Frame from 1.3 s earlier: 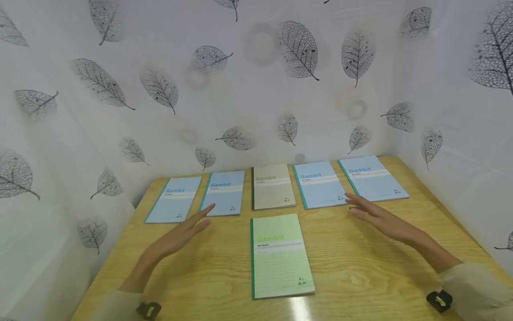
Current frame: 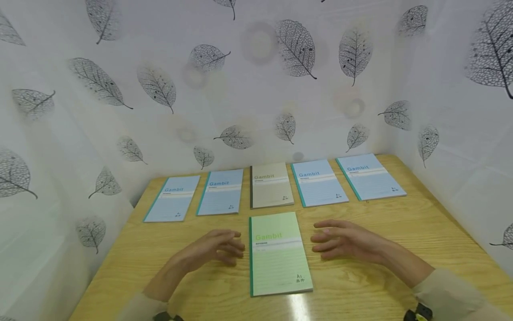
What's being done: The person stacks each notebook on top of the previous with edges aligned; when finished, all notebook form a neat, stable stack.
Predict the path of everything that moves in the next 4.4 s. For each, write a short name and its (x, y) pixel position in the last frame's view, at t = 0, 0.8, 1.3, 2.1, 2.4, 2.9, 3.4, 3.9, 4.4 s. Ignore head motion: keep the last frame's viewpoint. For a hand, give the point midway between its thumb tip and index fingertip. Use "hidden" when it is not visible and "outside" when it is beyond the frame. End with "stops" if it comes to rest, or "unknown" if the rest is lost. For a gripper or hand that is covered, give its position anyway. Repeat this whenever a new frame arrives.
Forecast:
green notebook: (279, 252) (279, 252) (277, 249) (276, 241) (275, 229) (272, 213) (274, 207) (274, 204) (272, 195)
left hand: (237, 236) (242, 242) (250, 244) (249, 235) (246, 228) (244, 217) (248, 217) (250, 214) (248, 205)

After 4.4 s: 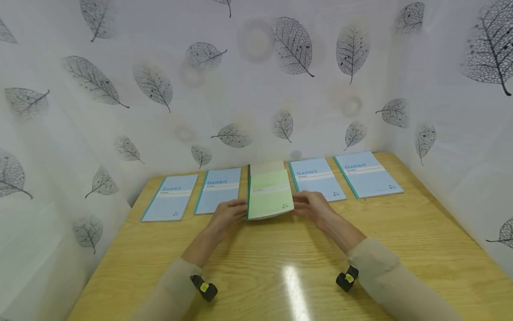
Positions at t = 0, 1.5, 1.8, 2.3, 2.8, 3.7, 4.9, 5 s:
green notebook: (269, 193) (268, 181) (266, 181) (264, 181) (269, 187) stops
left hand: (246, 204) (249, 188) (249, 188) (246, 188) (231, 189) (195, 194) stops
right hand: (295, 195) (282, 188) (282, 188) (284, 185) (277, 182) (240, 197) (238, 202) (237, 203)

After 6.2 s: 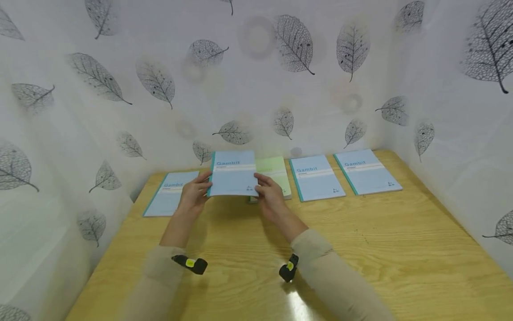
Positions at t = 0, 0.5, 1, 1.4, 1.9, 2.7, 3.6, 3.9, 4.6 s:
light blue notebook: (233, 173) (249, 168) (262, 167) (269, 173) (271, 177) stops
left hand: (210, 177) (226, 174) (240, 173) (247, 179) (251, 184) (250, 182) (216, 184) (176, 183) (142, 199)
right hand: (255, 180) (271, 174) (284, 171) (290, 175) (292, 177) (288, 177) (269, 174) (250, 181) (212, 201)

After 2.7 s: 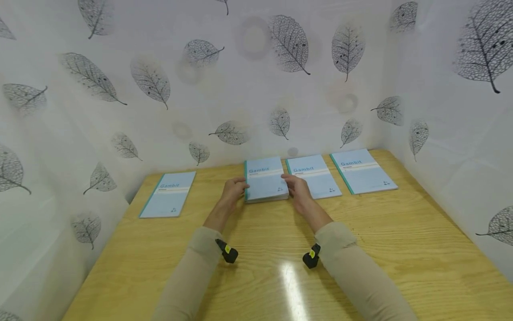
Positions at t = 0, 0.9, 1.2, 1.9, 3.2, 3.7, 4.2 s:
light blue notebook: (168, 194) (168, 194) (168, 194) (168, 194) (177, 193) (174, 194) (184, 193)
left hand: (247, 183) (212, 184) (172, 184) (137, 200) (148, 200) (150, 201) (163, 197)
right hand: (284, 177) (265, 174) (246, 181) (208, 201) (195, 204) (199, 206) (202, 196)

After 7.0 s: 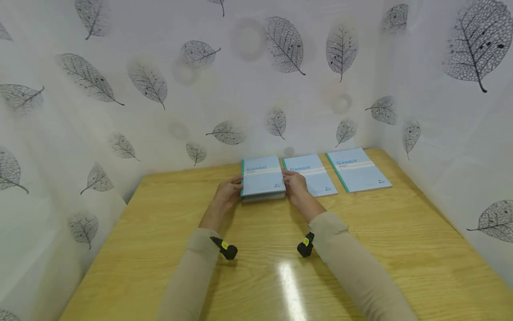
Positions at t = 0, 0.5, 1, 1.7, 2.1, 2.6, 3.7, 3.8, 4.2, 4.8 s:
left hand: (242, 181) (241, 179) (240, 179) (240, 179) (245, 174) (276, 171) (299, 171) (296, 172) (295, 176) (289, 172)
right hand: (283, 175) (283, 173) (279, 175) (280, 176) (290, 174) (312, 170) (332, 174) stops

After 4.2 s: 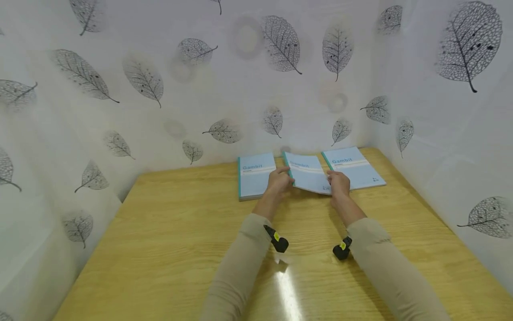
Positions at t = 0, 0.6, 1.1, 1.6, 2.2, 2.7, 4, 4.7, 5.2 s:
light blue notebook: (307, 173) (305, 166) (301, 158) (284, 158) (264, 172) (259, 174) stops
left hand: (291, 174) (285, 171) (280, 165) (262, 166) (244, 178) (240, 179) (243, 178) (290, 172) (313, 173)
right hand: (329, 174) (326, 173) (323, 163) (304, 162) (282, 175) (280, 175) (282, 176) (333, 170) (367, 160)

